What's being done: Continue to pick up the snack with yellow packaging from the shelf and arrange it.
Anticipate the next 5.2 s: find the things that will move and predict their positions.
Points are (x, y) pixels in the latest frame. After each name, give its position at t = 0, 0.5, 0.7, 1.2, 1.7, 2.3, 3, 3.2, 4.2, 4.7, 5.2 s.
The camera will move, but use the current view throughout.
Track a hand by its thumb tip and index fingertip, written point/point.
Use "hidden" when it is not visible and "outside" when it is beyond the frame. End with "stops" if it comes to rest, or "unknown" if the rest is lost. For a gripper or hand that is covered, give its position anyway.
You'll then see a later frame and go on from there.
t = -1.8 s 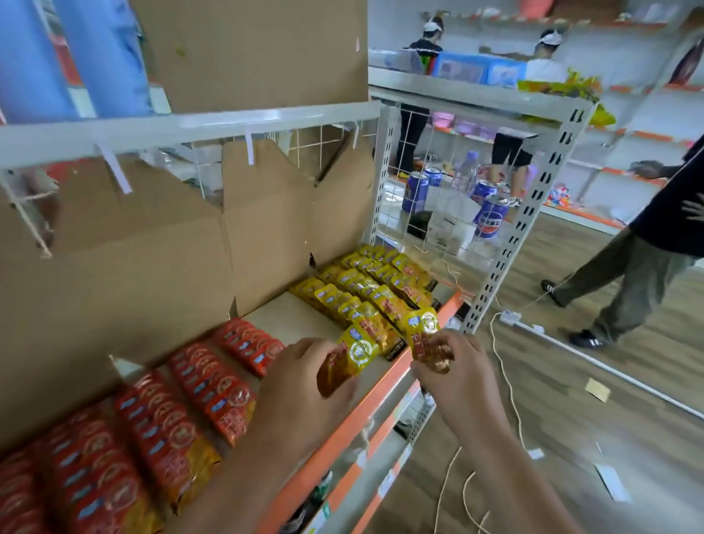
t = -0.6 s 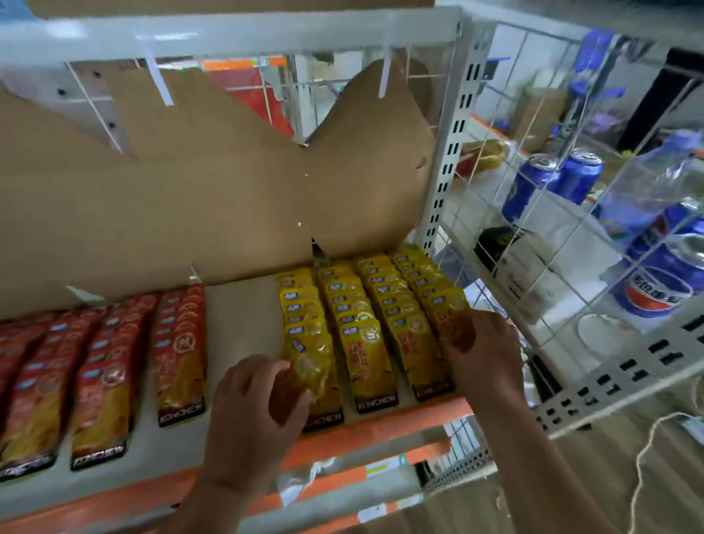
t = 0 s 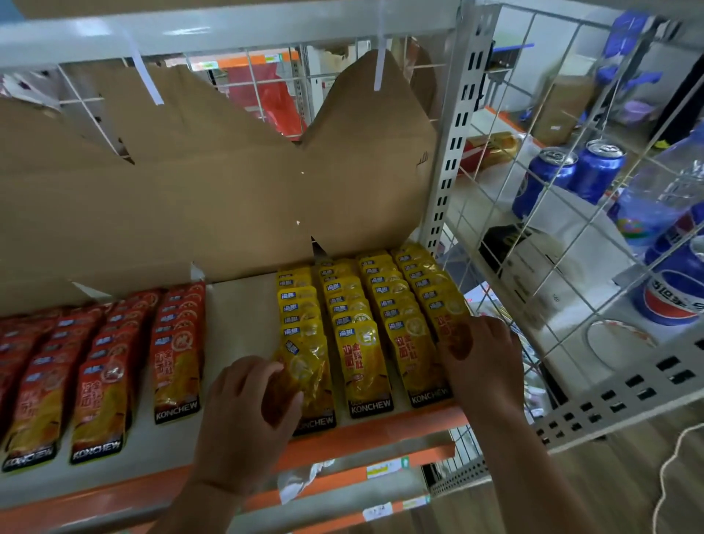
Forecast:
yellow snack packet: (295, 372) (294, 375) (295, 375) (291, 375) (291, 380) (313, 375) (461, 336) (460, 329) (455, 336) stops
left hand: (299, 396)/(279, 372) (299, 396)/(279, 372) (299, 395)/(280, 372) (301, 396)/(280, 374) (303, 397)/(279, 375) (296, 434)/(298, 397) (308, 422)/(303, 383) (309, 419)/(301, 380) (301, 416)/(314, 383) (305, 421)/(320, 397) (309, 422)/(320, 401)
right hand: (444, 344)/(458, 329) (443, 342)/(460, 326) (445, 342)/(461, 326) (382, 376)/(380, 369) (310, 397)/(312, 389) (303, 411)/(346, 346) (439, 358)/(474, 340) (442, 350)/(470, 331) (451, 366)/(465, 336) (451, 366)/(464, 336) (452, 366)/(458, 340)

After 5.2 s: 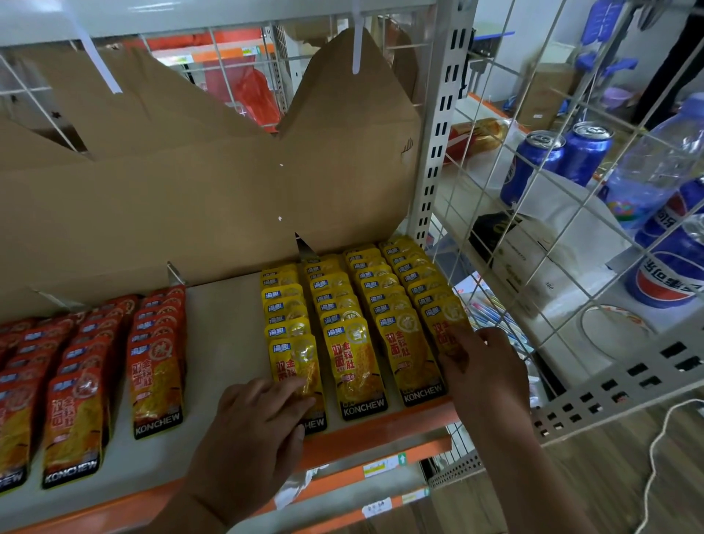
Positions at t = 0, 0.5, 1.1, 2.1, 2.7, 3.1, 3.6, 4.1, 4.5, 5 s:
right hand: (446, 360)/(451, 333) (442, 353)/(447, 326) (438, 356)/(435, 333) (398, 376)/(389, 354) (347, 401)/(336, 393) (353, 399)/(337, 388) (349, 391)/(334, 380) stops

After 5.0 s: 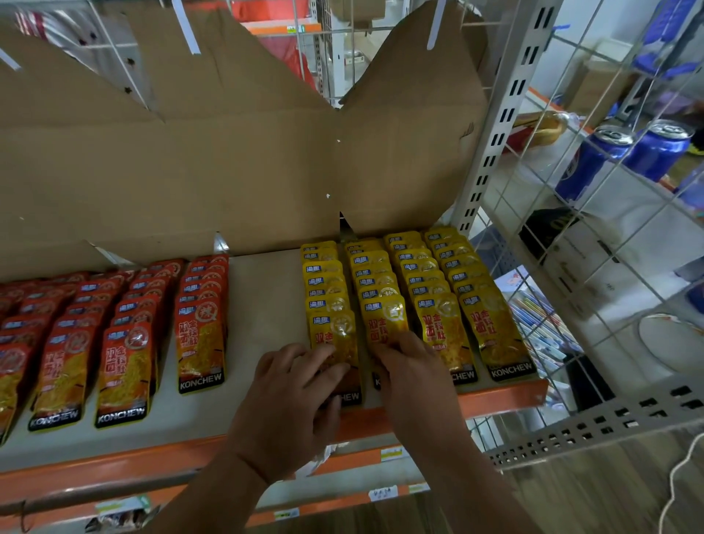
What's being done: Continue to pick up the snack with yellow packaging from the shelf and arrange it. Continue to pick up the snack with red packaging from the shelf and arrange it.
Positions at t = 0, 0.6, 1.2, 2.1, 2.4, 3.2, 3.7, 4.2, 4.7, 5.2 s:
left hand: (333, 398)/(339, 369) (318, 388)/(309, 342) outside unknown
right hand: (386, 370)/(372, 360) (356, 373)/(353, 352) outside outside outside outside outside outside outside outside

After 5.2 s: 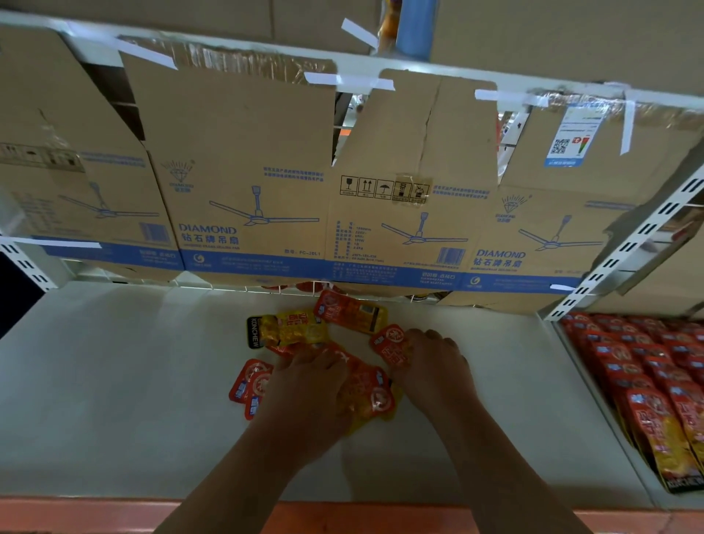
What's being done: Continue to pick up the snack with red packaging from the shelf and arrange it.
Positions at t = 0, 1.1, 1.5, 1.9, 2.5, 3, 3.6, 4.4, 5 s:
red snack packet: (367, 395) (510, 407) outside outside outside outside outside outside outside
red snack packet: (393, 348) (586, 400) outside outside outside outside outside outside outside
left hand: (361, 412)/(344, 386) (519, 445)/(500, 410) outside outside outside outside outside outside outside
right hand: (390, 362)/(405, 339) (575, 428)/(589, 427) outside outside outside outside outside outside outside

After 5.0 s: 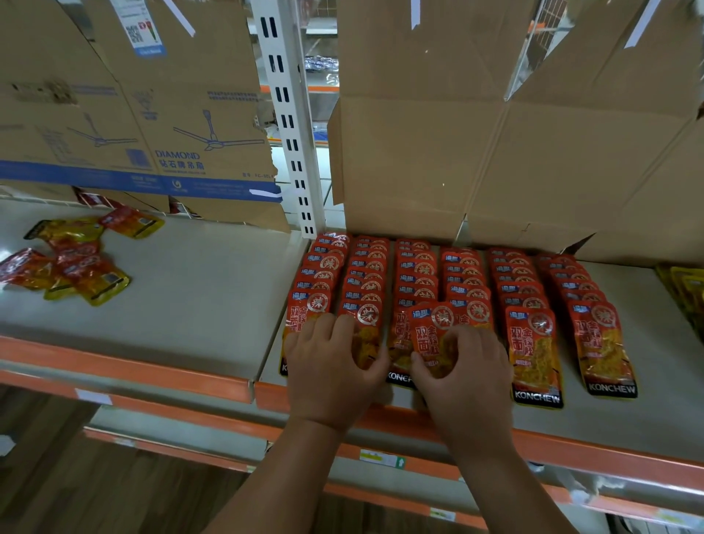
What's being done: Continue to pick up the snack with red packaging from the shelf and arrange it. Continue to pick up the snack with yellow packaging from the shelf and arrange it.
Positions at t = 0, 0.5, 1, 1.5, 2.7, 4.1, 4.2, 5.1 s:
red snack packet: (432, 338) (440, 334) (410, 341) (409, 340) (409, 339) hidden hidden hidden
left hand: (387, 344)/(357, 332) (360, 372)/(353, 338) (362, 374)/(354, 352) (360, 375)/(354, 354) (362, 374)/(354, 353) (32, 302)/(40, 280) outside/(6, 278) outside/(8, 269)
right hand: (414, 357)/(444, 341) (417, 346)/(456, 339) (395, 351)/(429, 344) (394, 353)/(429, 344) (390, 347)/(428, 343) (80, 292)/(101, 273) (62, 293)/(79, 264) (68, 282)/(91, 270)

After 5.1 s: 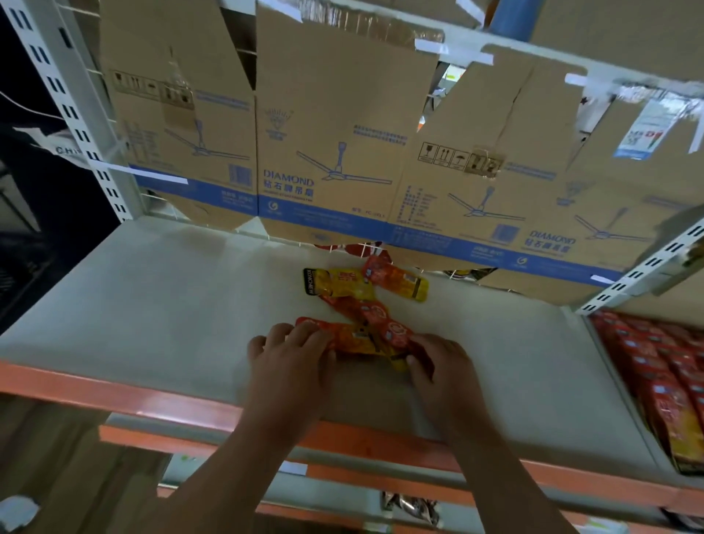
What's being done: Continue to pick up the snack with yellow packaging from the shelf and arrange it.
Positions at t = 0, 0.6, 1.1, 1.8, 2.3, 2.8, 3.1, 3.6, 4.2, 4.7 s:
red snack packet: (339, 338) (345, 353) (342, 346) (338, 343) (462, 351) outside outside outside outside outside
red snack packet: (401, 342) (420, 354) (425, 339) (430, 332) (549, 363) outside outside outside outside outside
left hand: (327, 349)/(330, 339) (343, 360)/(343, 331) (355, 375)/(341, 349) (347, 367)/(336, 347) (480, 388)/(474, 355) outside outside outside outside outside
right hand: (410, 360)/(410, 341) (417, 349)/(411, 340) (430, 348)/(460, 324) (424, 348)/(440, 331) (528, 388)/(550, 366) outside outside outside outside outside

